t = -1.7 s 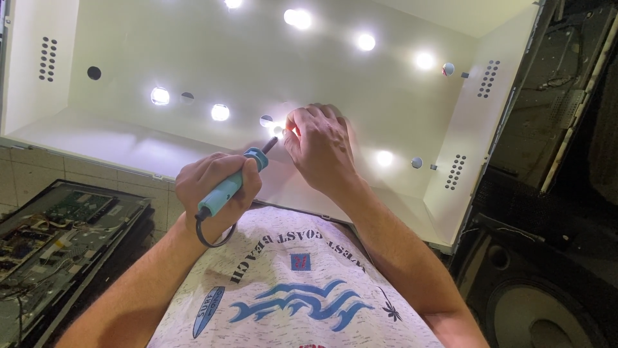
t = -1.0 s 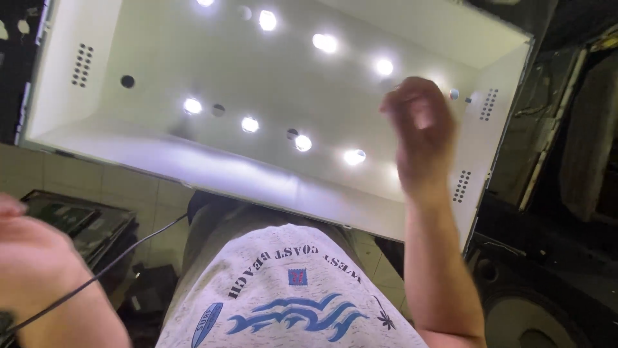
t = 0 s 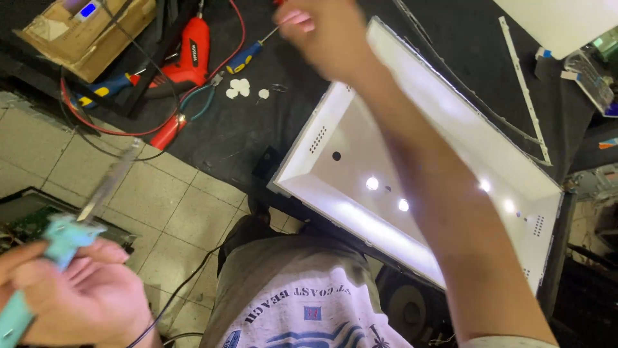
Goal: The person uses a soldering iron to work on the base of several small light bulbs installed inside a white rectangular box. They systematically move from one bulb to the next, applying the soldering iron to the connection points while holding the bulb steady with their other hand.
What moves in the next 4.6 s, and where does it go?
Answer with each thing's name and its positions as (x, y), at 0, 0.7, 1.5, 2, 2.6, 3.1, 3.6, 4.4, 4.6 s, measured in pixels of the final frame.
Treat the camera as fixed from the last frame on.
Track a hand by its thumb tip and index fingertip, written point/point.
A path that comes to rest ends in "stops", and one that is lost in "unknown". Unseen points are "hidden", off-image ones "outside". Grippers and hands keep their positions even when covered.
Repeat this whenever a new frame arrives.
teal soldering iron: (64, 244) (483, 208) (535, 155) (496, 146) stops
left hand: (32, 268)/(62, 252) (508, 212)/(460, 189) (547, 152)/(532, 157) (498, 144)/(488, 155) stops
right hand: (294, 25)/(283, 24) (510, 224)/(496, 236) (522, 209)/(512, 210) (502, 204)/(501, 204) (487, 201)/(489, 204) (485, 202)/(486, 205) stops

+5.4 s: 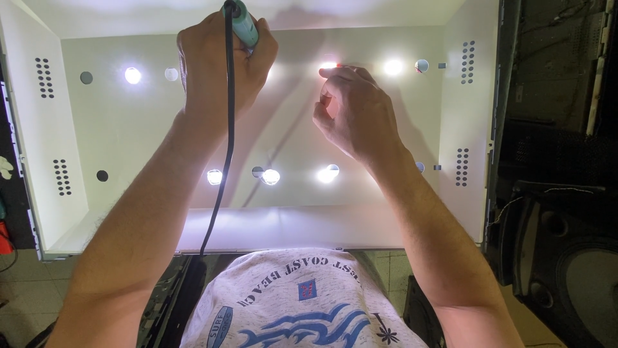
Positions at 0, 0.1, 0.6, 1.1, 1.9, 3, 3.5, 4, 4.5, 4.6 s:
teal soldering iron: (248, 34) (248, 34) (249, 37) (250, 40) (247, 43) (244, 45) stops
left hand: (261, 25)/(235, 57) (261, 25)/(234, 58) (261, 28)/(236, 60) (261, 30)/(234, 63) (260, 33)/(233, 66) (257, 36)/(250, 69) (257, 38)/(250, 70) (255, 38)/(251, 70) (253, 41)/(247, 73) (253, 40)/(247, 73)

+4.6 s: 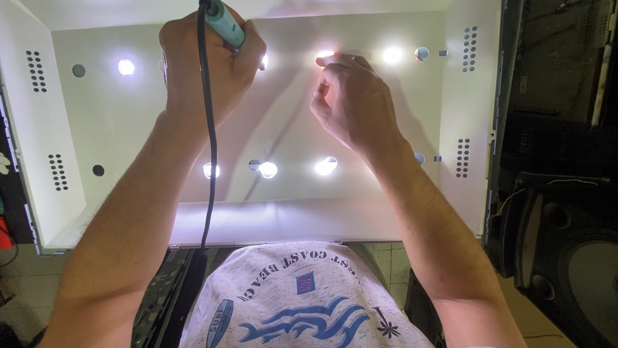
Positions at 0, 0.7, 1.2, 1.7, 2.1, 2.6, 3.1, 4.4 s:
teal soldering iron: (235, 35) (232, 37) (228, 38) (225, 39) (222, 39) (220, 41) (206, 37) (206, 56)
left hand: (247, 28)/(241, 62) (245, 29)/(245, 63) (240, 30)/(240, 64) (239, 30)/(238, 63) (236, 32)/(232, 65) (232, 33)/(220, 70) (218, 24)/(205, 64) (219, 42)/(208, 75)
right hand: (324, 91)/(327, 96) (324, 91)/(327, 97) (324, 91)/(327, 96) (324, 91)/(327, 97) (322, 92)/(327, 98) (322, 92)/(326, 98) (322, 92)/(325, 97) (263, 56)/(264, 59)

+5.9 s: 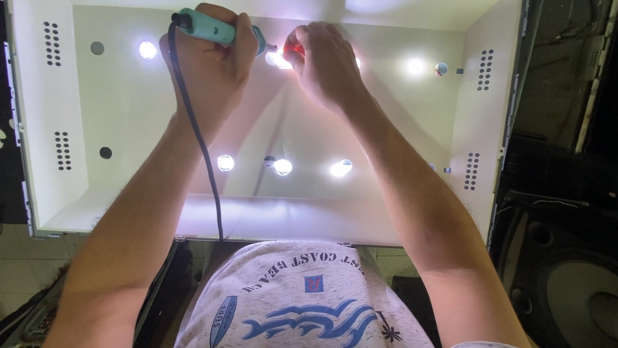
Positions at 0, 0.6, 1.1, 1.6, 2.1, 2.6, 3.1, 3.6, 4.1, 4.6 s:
teal soldering iron: (232, 35) (210, 32) outside outside outside outside (324, 202) (323, 173) (318, 174) (314, 172)
small white plastic piece: (286, 61) (288, 56) (120, 99) outside outside hidden hidden hidden hidden hidden
left hand: (241, 14)/(238, 41) (215, 7)/(220, 27) outside outside outside outside (332, 186)/(317, 200) (340, 165)/(325, 171) (335, 161)/(320, 173) (331, 158)/(315, 171)
right hand: (286, 50)/(290, 54) (287, 40)/(289, 46) outside outside outside (528, 188)/(573, 171) (545, 193)/(560, 183) (394, 209)/(398, 178) (374, 205)/(374, 171) (371, 205)/(373, 172)

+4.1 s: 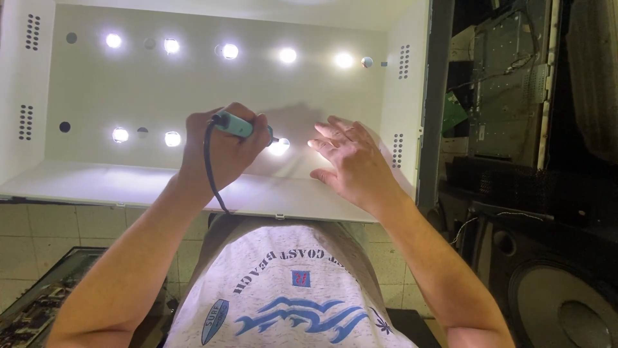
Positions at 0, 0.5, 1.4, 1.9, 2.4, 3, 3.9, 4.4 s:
teal soldering iron: (248, 130) (247, 129) (241, 138) (238, 141) (241, 150) (236, 159) (242, 159) (243, 161)
left hand: (261, 115)/(253, 131) (260, 115)/(250, 131) (251, 123)/(243, 138) (249, 126)/(243, 141) (253, 132)/(245, 149) (246, 140)/(240, 156) (253, 141)/(245, 156) (254, 143)/(246, 158)

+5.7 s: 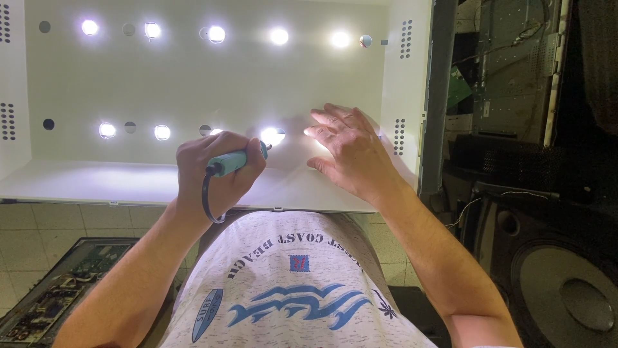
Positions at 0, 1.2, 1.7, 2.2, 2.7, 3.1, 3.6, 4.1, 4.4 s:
teal soldering iron: (243, 159) (253, 141) (254, 144) (244, 152) (251, 144) stops
left hand: (255, 139)/(248, 156) (264, 124)/(257, 138) (265, 126)/(257, 141) (254, 131)/(248, 144) (258, 123)/(254, 140) (264, 126)/(257, 143) (264, 127)/(257, 142) (261, 127)/(254, 142) (260, 128)/(252, 143)

